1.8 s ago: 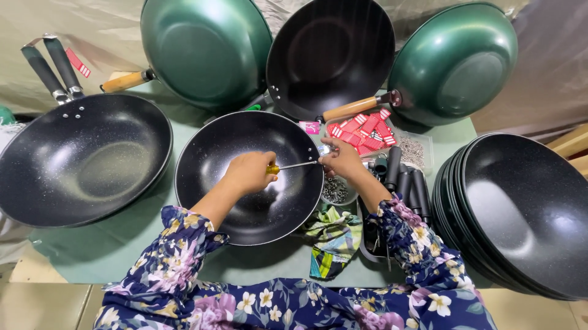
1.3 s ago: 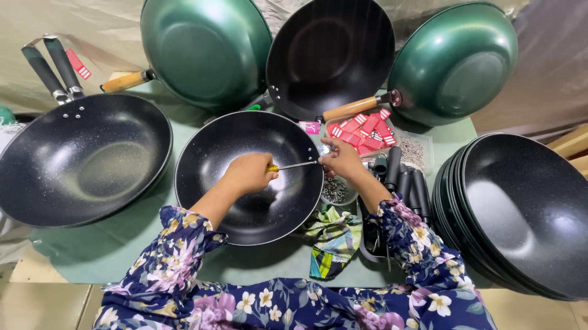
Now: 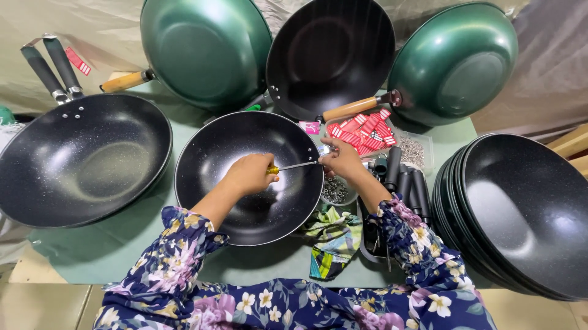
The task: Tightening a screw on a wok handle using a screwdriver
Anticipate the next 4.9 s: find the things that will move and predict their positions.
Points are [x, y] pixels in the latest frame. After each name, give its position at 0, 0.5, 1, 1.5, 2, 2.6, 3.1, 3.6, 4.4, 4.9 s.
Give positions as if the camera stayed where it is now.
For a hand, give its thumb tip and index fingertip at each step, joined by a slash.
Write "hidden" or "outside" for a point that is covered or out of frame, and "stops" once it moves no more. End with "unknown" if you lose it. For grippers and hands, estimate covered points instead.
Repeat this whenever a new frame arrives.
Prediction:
right hand: [320, 160]/[324, 141] [321, 160]/[324, 141] [321, 160]/[324, 140] [320, 160]/[324, 140] [320, 160]/[323, 141] [320, 160]/[323, 141] [321, 160]/[323, 140] [320, 160]/[323, 140] [319, 159]/[323, 140] [319, 158]/[335, 134]

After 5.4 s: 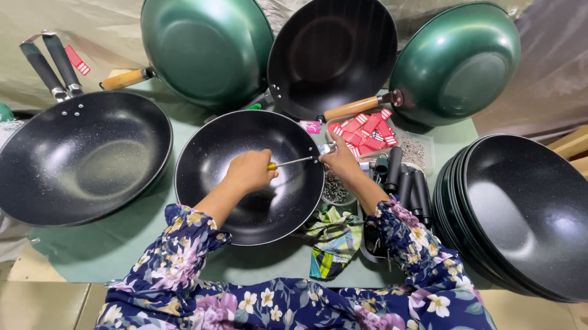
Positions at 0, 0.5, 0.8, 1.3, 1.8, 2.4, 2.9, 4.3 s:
right hand: [320, 158]/[332, 133] [320, 158]/[331, 133] [320, 157]/[331, 133] [320, 157]/[331, 133] [320, 157]/[331, 133] [321, 156]/[330, 133] [321, 156]/[331, 133] [320, 137]/[320, 123]

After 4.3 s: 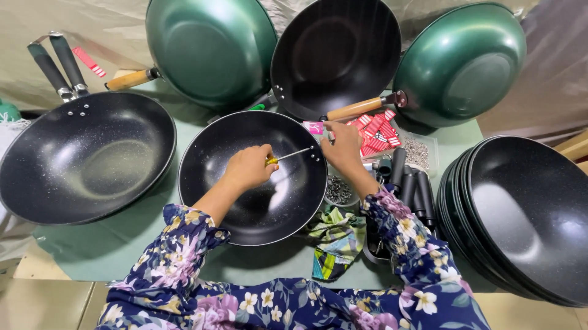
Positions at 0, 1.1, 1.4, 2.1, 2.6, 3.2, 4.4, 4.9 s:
right hand: [323, 138]/[323, 125] [318, 143]/[313, 135] stops

